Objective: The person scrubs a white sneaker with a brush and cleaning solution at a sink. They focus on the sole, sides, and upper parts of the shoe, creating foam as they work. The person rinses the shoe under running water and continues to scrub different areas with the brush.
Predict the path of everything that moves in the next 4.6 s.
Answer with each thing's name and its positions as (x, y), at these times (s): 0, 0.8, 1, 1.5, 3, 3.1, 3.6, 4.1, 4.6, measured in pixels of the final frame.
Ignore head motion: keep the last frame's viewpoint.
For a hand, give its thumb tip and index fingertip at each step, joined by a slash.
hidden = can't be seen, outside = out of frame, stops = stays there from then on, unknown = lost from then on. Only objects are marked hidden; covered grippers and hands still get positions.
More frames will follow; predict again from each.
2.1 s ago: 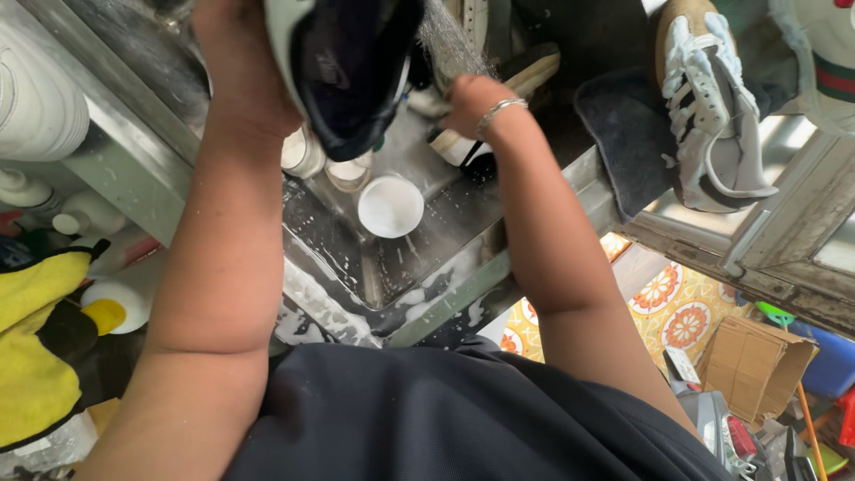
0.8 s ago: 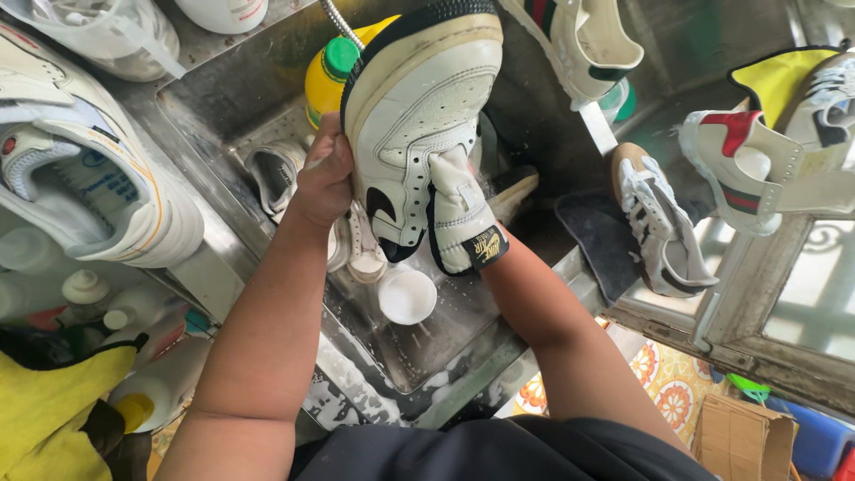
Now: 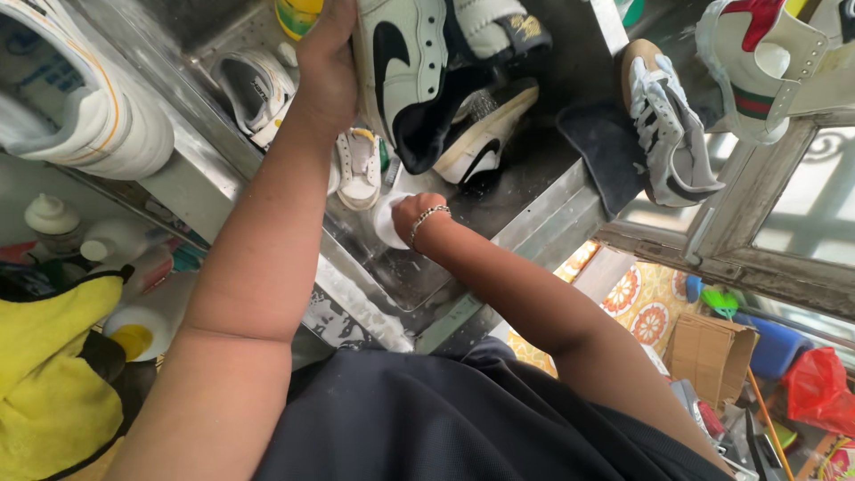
white sneaker with black swoosh: (425, 53) (419, 90) (437, 158) (449, 212) (486, 244) (472, 244) (489, 252) (488, 264) (484, 260)
white scrub brush: (395, 203) (502, 243) (510, 252) (469, 292) hidden (488, 338) (493, 315) (517, 285) (475, 313)
left hand: outside (352, 64)/(413, 48) (392, 151)/(440, 138) (406, 207)/(452, 196) (446, 226)/(485, 203) (438, 225)/(476, 203) (464, 232)/(483, 227) (469, 240)/(479, 244) (473, 231)/(482, 244)
right hand: (406, 220)/(407, 219) (521, 294)/(514, 254) (524, 300)/(525, 277) (475, 303)/(485, 295) (495, 294)/(509, 278) (486, 345)/(498, 332) (495, 323)/(501, 310) (518, 298)/(527, 294) (500, 319)/(498, 318)

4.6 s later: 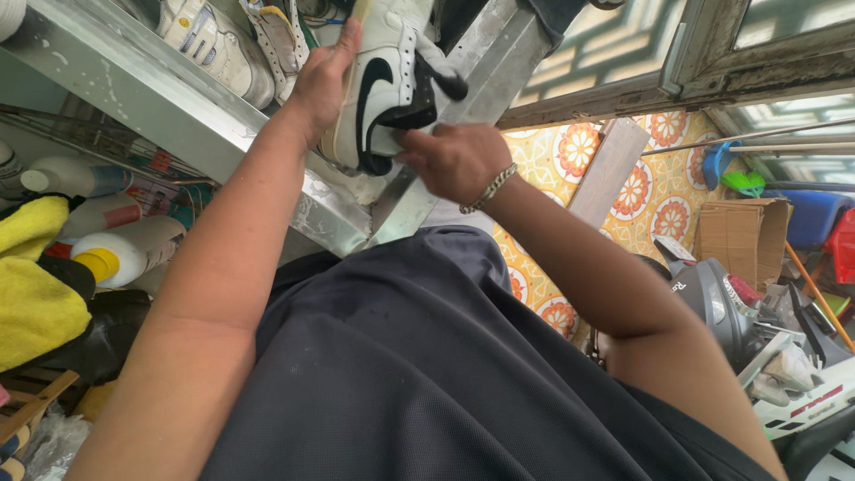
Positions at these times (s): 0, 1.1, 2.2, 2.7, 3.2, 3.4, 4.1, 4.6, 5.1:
white sneaker with black swoosh: (387, 73) (383, 56) (359, 25) (380, 52) (363, 52) (386, 87) (357, 194) (347, 199) (350, 199)
white scrub brush: (395, 140) hidden (376, 101) (382, 117) (388, 133) (380, 147) (350, 197) (330, 205) (384, 196)
left hand: (353, 23)/(388, 64) (344, 25)/(364, 69) outside/(353, 10) (327, 9)/(375, 24) (307, 6)/(364, 30) (360, 37)/(396, 69) (337, 227)/(327, 162) (329, 229)/(320, 173) (326, 231)/(318, 177)
right hand: (424, 144)/(421, 142) (406, 85)/(405, 69) (384, 109)/(381, 93) (404, 97)/(406, 80) (399, 143)/(399, 133) (409, 126)/(415, 117) (398, 201)/(369, 189) (388, 213)/(357, 204) (422, 201)/(392, 193)

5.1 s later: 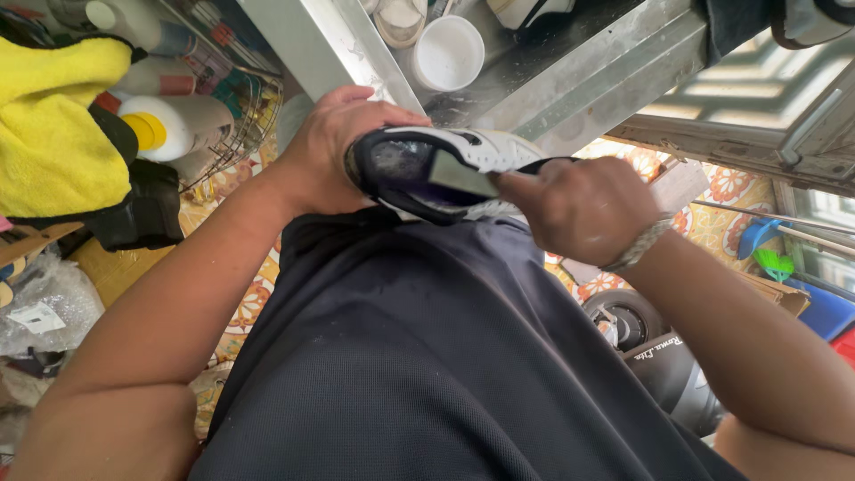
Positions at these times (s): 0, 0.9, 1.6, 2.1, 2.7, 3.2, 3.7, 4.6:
white sneaker with black swoosh: (441, 171) (433, 171) (442, 169) (430, 165) (435, 169) (453, 169) (477, 163) (366, 50)
white scrub brush: (474, 180) (441, 161) (464, 171) (407, 160) (458, 175) (536, 193) (581, 128) (464, 80)
left hand: (400, 193)/(420, 135) (407, 188)/(418, 129) (403, 188)/(418, 125) (406, 186)/(417, 129) (401, 187)/(413, 129) (406, 202)/(408, 131) (454, 267)/(428, 171) (235, 33)/(353, 15)
right hand: (513, 203)/(483, 181) (490, 193)/(451, 165) (504, 193)/(482, 174) (464, 194)/(431, 169) (496, 197)/(472, 177) (565, 216)/(564, 180) (503, 196)/(527, 170) (489, 98)/(486, 94)

